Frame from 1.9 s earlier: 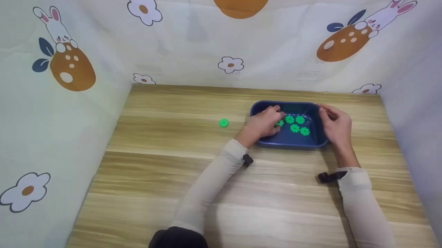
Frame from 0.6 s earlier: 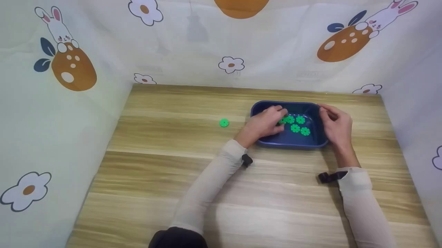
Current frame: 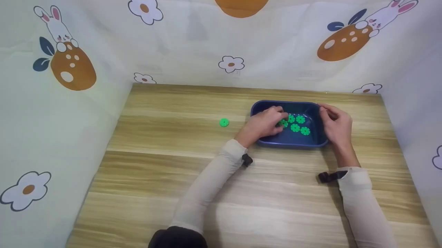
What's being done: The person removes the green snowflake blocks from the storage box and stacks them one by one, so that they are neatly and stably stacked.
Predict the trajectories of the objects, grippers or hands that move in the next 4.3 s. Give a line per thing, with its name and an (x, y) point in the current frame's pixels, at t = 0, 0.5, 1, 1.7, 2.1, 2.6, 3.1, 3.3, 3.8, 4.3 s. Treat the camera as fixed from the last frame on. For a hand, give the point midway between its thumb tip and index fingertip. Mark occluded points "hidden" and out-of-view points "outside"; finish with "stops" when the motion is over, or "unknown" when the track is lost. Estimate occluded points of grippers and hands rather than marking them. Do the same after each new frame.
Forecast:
green snowflake block: (284, 123) (282, 124) (279, 124) (286, 117) (288, 115) (272, 115) (255, 114) (248, 112) (232, 114) (224, 118)
left hand: (283, 126) (282, 128) (280, 126) (287, 121) (290, 118) (273, 117) (255, 115) (248, 114) (232, 117) (224, 121)

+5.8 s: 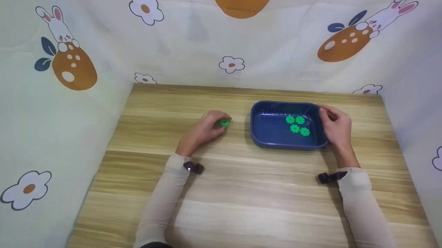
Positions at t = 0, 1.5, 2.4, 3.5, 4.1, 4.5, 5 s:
left hand: (225, 126) (243, 115) (272, 116) (292, 120) (291, 125) (288, 127) (288, 129)

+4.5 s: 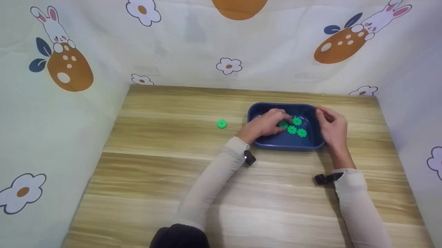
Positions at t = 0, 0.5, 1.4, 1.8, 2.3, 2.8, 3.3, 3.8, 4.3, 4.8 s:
green snowflake block: (283, 125) (283, 125) (289, 119) (285, 119) (275, 117) (263, 117) (255, 117) (243, 118) (228, 117) (221, 119)
left hand: (286, 128) (285, 130) (291, 124) (287, 124) (277, 121) (264, 121) (255, 120) (241, 121) (228, 120) (221, 121)

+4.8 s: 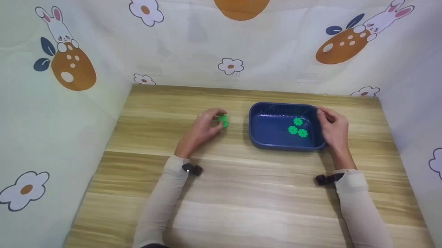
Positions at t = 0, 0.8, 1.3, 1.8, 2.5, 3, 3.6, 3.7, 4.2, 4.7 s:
left hand: (222, 121) (222, 123) (223, 124) (223, 125) (224, 125) (225, 123) (242, 121) (245, 121) (260, 120) (282, 127)

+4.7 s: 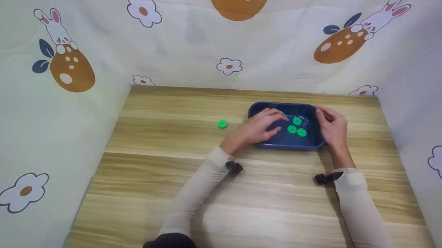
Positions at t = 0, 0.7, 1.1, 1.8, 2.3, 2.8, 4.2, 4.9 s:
green snowflake block: (292, 130) (292, 130) (292, 129) (292, 130) (291, 131) (290, 130) (294, 123) (284, 117)
left hand: (281, 127) (294, 129) (296, 130) (292, 133) (292, 135) (291, 133) (295, 126) (286, 121)

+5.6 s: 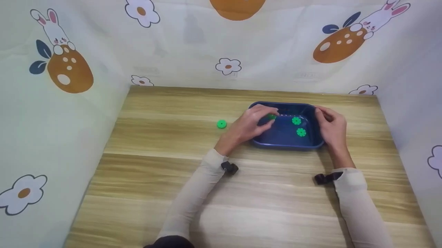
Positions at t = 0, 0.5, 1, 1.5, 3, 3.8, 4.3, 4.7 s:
green snowflake block: (272, 116) (259, 112) (244, 112) (228, 115) (222, 123) stops
left hand: (273, 120) (260, 116) (244, 114) (228, 117) (221, 126) (223, 125) (223, 125) (224, 121)

